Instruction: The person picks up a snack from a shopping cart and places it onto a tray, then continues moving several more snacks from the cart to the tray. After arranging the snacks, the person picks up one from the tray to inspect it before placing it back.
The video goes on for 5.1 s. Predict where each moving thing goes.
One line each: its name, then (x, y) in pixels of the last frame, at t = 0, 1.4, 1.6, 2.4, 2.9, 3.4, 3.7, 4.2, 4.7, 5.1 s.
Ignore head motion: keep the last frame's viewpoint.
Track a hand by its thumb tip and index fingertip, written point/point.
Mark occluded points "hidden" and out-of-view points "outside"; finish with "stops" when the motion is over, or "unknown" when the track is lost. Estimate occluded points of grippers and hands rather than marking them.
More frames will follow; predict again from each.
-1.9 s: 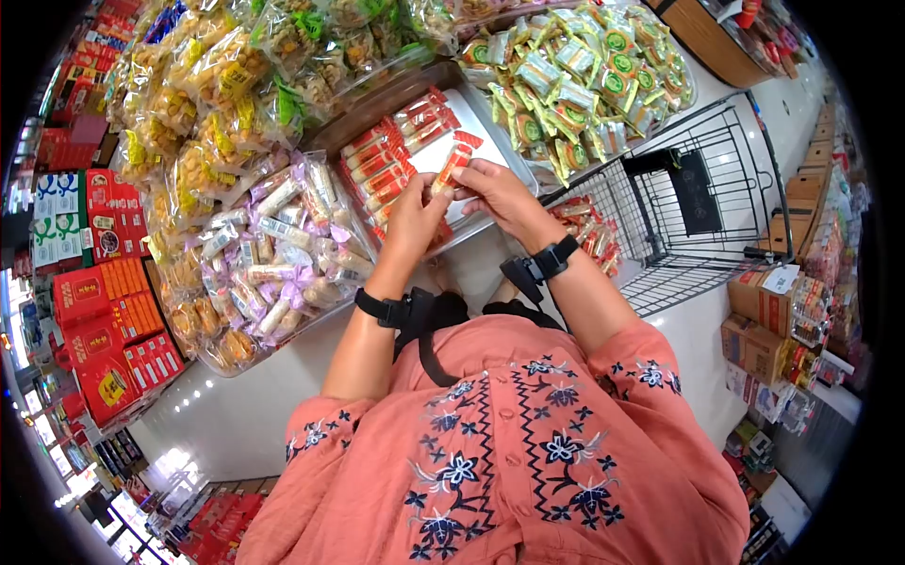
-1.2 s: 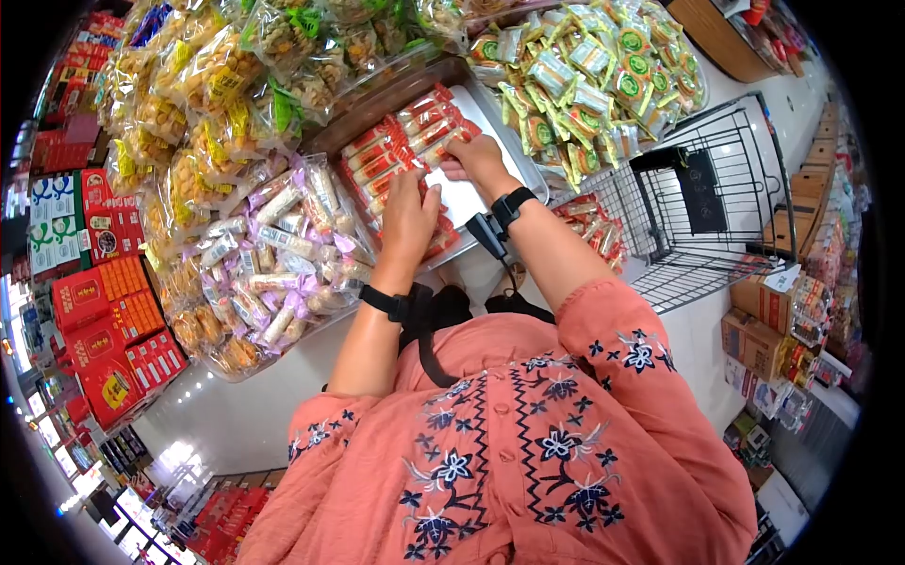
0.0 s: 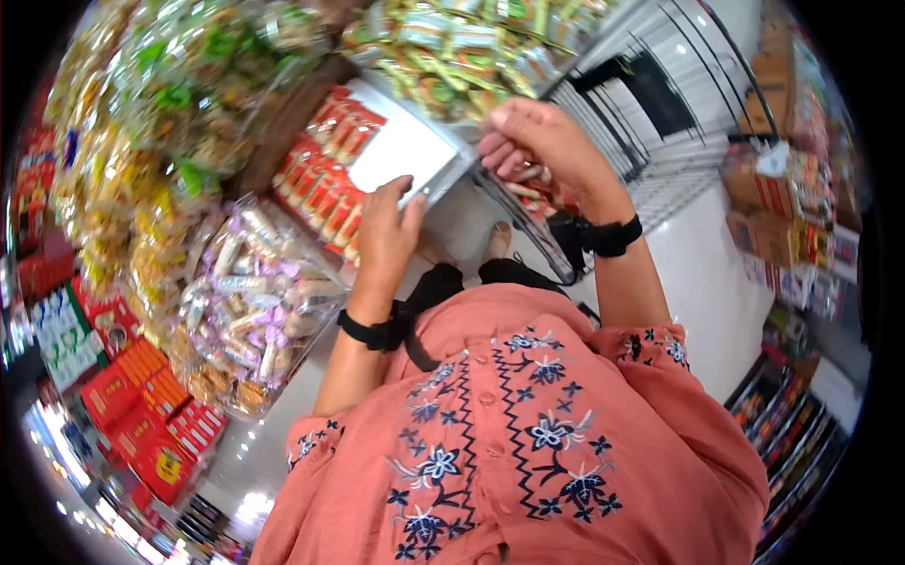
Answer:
red and cream wrapped snack roll: hidden hidden hidden (558, 217) (578, 202) (511, 163) (432, 163) (376, 167) (364, 177) (360, 182)
left hand: (418, 199)/(407, 182) (544, 213)/(537, 208) (550, 207)/(542, 202) (515, 212)/(507, 206) (508, 199)/(502, 198) (475, 170)/(484, 151) (391, 175)/(407, 162) (368, 205)/(373, 196) (371, 214)/(373, 210) (371, 223)/(372, 216)
right hand: (498, 114)/(487, 132) (569, 202)/(568, 203) (592, 206)/(590, 209) (566, 207)/(572, 197) (592, 209)/(583, 203) (561, 154)/(531, 151) (477, 136)/(459, 145) (378, 130)/(378, 134) (350, 144)/(354, 150) (347, 150)/(348, 157)

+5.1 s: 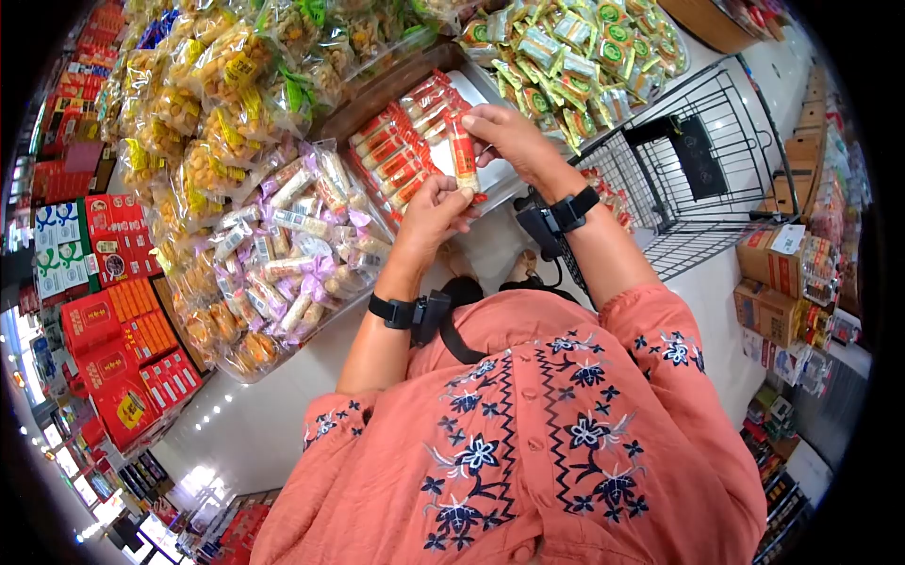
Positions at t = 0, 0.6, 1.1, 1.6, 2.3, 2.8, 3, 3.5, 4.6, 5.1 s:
red and cream wrapped snack roll: (462, 153) (458, 152) (448, 142) (455, 136) stops
red and cream wrapped snack roll: hidden hidden hidden hidden hidden hidden hidden hidden (632, 180) (517, 159)
left hand: (468, 189)/(464, 186) (458, 182)/(460, 183) (440, 166)/(431, 159) (446, 167)/(428, 153) (460, 161)/(451, 156) (482, 160)/(479, 154) (537, 178)/(535, 181) (583, 216)/(576, 219) (593, 162)/(586, 163) (473, 152)/(480, 153)
right hand: (465, 119)/(458, 127) (462, 115)/(457, 126) (469, 114)/(465, 123) (486, 124)/(481, 127) (473, 135)/(481, 122) (582, 122)/(557, 129) (681, 159)/(669, 155) (600, 235)/(600, 234) (659, 199)/(636, 190) (560, 157)/(550, 156)

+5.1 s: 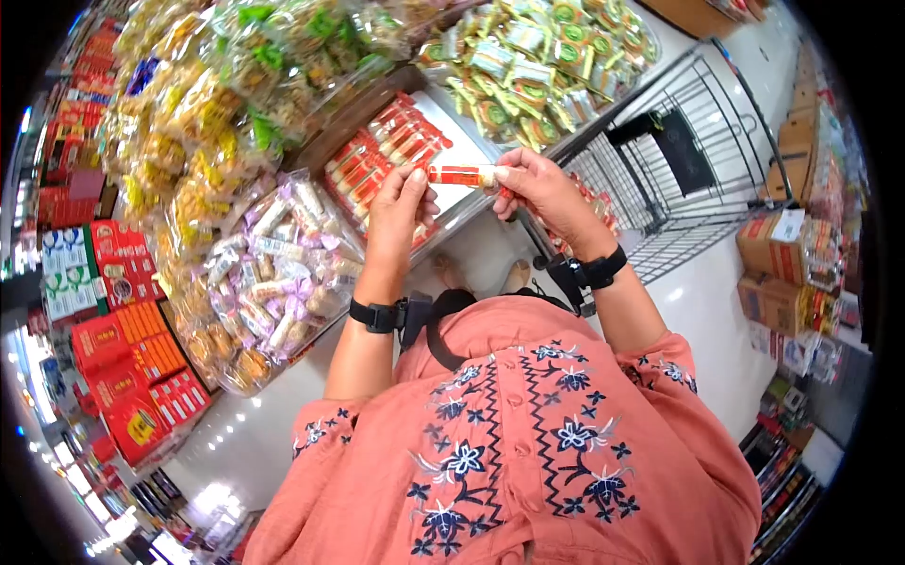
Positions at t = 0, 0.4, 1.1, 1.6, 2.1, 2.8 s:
red and cream wrapped snack roll: (461, 175) (423, 184) (416, 168) (435, 166) (430, 165) (432, 159)
left hand: (417, 173)/(428, 173) (377, 182)/(389, 190) (407, 167)/(414, 162) (407, 169)/(403, 166) (420, 194)/(413, 180) (435, 190)/(429, 173)
right hand: (502, 169)/(496, 168) (467, 172)/(467, 177) (451, 197)/(450, 194) (442, 155)/(440, 161) (438, 158)/(437, 162) (439, 155)/(445, 151)

